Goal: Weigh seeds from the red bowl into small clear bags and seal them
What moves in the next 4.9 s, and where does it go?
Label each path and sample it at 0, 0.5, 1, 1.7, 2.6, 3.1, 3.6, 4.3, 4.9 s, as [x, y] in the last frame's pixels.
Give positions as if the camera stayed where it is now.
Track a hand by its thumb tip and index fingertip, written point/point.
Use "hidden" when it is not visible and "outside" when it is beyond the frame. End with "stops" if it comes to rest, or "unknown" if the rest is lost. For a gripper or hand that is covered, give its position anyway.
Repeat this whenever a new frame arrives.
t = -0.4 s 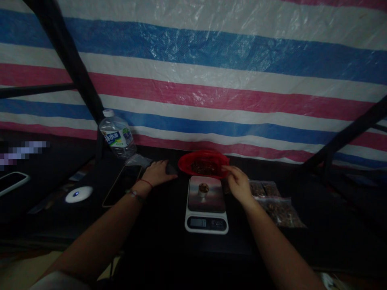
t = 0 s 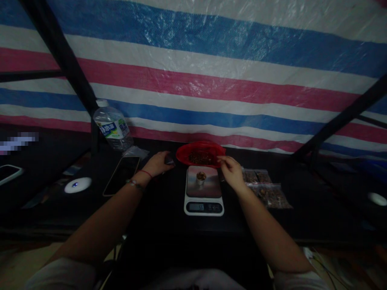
small clear zip bag: [169, 160] [184, 147] [199, 139] [198, 147] [197, 144] [197, 146] [197, 149] [198, 147] [183, 159]
left hand: [172, 166]/[171, 154] [188, 153]/[189, 136] [198, 138]/[200, 129] [200, 141]/[204, 137] [197, 137]/[202, 132] [198, 139]/[203, 133] [202, 162]/[207, 141] [205, 157]/[205, 143] [189, 164]/[188, 157]
right hand: [223, 163]/[216, 158] [205, 148]/[200, 147] [202, 141]/[204, 146] [202, 146]/[200, 153] [205, 144]/[199, 143] [199, 150]/[195, 151] [197, 153]/[195, 149] [200, 148]/[199, 153] [204, 168]/[199, 156]

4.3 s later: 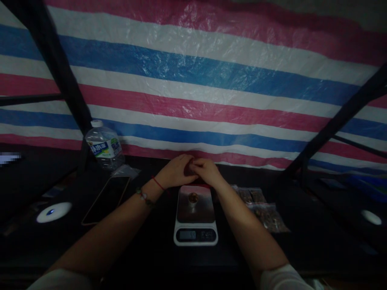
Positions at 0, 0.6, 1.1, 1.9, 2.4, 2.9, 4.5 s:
small clear zip bag: [190, 168] [176, 179] [182, 186] [183, 184] [165, 178] [174, 183] [174, 180]
small clear measuring cup: [193, 200] [193, 200] [196, 186] [191, 183] [196, 192] [195, 195] [195, 195]
left hand: [197, 177]/[197, 163] [181, 184]/[180, 176] [185, 194]/[185, 180] [187, 194]/[187, 179] [159, 164]/[174, 166] [175, 176]/[182, 172] [174, 180]/[181, 178]
right hand: [193, 167]/[191, 173] [196, 189]/[192, 175] [195, 190]/[193, 179] [191, 189]/[189, 174] [196, 196]/[192, 181] [191, 181]/[186, 176] [183, 182]/[179, 182]

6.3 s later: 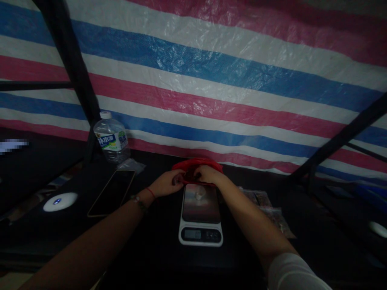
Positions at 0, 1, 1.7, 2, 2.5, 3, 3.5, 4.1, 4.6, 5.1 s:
small clear zip bag: [178, 180] [195, 194] [190, 183] [186, 177] hidden hidden hidden hidden hidden hidden
small clear measuring cup: [201, 193] [202, 192] [194, 181] [190, 175] [192, 172] [191, 174] [188, 171] stops
left hand: [183, 185]/[187, 174] [202, 198]/[201, 188] [195, 187]/[193, 181] [192, 179]/[191, 176] [197, 174]/[194, 171] [196, 176]/[192, 171] [193, 174]/[189, 168] stops
right hand: [199, 180]/[193, 179] [196, 183]/[193, 181] [197, 178]/[193, 178] [196, 170]/[193, 169] [197, 172]/[194, 171] [194, 167]/[191, 168] [201, 182]/[199, 178] [197, 171]/[193, 169] [194, 178]/[190, 175] [198, 172]/[194, 172]

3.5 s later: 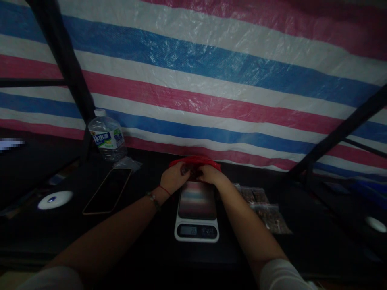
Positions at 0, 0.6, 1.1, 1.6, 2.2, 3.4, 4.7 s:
right hand: [199, 180]/[197, 175] [194, 168]/[191, 167] [191, 175]/[187, 173] [196, 169]/[191, 169] [190, 167]/[187, 166] [196, 178]/[193, 178] [191, 165]/[187, 167]

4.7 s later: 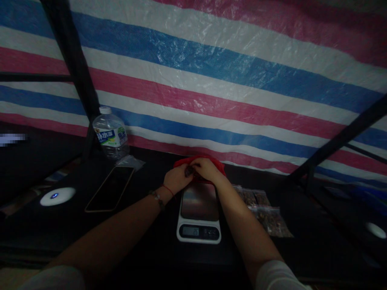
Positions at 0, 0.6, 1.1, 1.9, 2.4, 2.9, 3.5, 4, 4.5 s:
small clear zip bag: hidden hidden hidden hidden [190, 183] [187, 174] [191, 172] [187, 176] [178, 172]
small clear measuring cup: [189, 171] [188, 170] [187, 169] [189, 171] [198, 181] [199, 190] stops
left hand: [193, 173]/[189, 170] [192, 173]/[187, 169] [192, 171]/[186, 169] [192, 174]/[189, 169] [198, 187]/[200, 179] [195, 179]/[197, 166] [197, 180]/[196, 157] [194, 184]/[193, 170] [184, 178]/[183, 170]
right hand: [194, 166]/[189, 167] [196, 172]/[192, 172] [196, 175]/[191, 176] [194, 168]/[189, 166] [206, 157]/[202, 155] [203, 162]/[198, 164] [194, 175]/[189, 176] [192, 178]/[189, 180] [207, 168]/[201, 168]

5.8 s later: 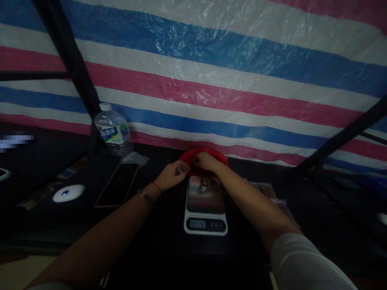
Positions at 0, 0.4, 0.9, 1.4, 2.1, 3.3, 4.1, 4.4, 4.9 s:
small clear zip bag: [182, 168] [179, 166] [181, 167] [179, 166] [193, 178] [197, 185] stops
left hand: [186, 174]/[187, 170] [185, 170]/[185, 168] [184, 171]/[185, 168] [184, 170]/[185, 168] [198, 180]/[193, 178] [202, 184]/[202, 185] [199, 183]/[199, 181] stops
right hand: [196, 164]/[193, 164] [202, 165]/[199, 164] [206, 181]/[202, 182] [207, 185]/[201, 184] [219, 181]/[215, 182] [212, 184]/[206, 183] [212, 181]/[207, 183] [211, 180]/[207, 182] [208, 185]/[206, 187]

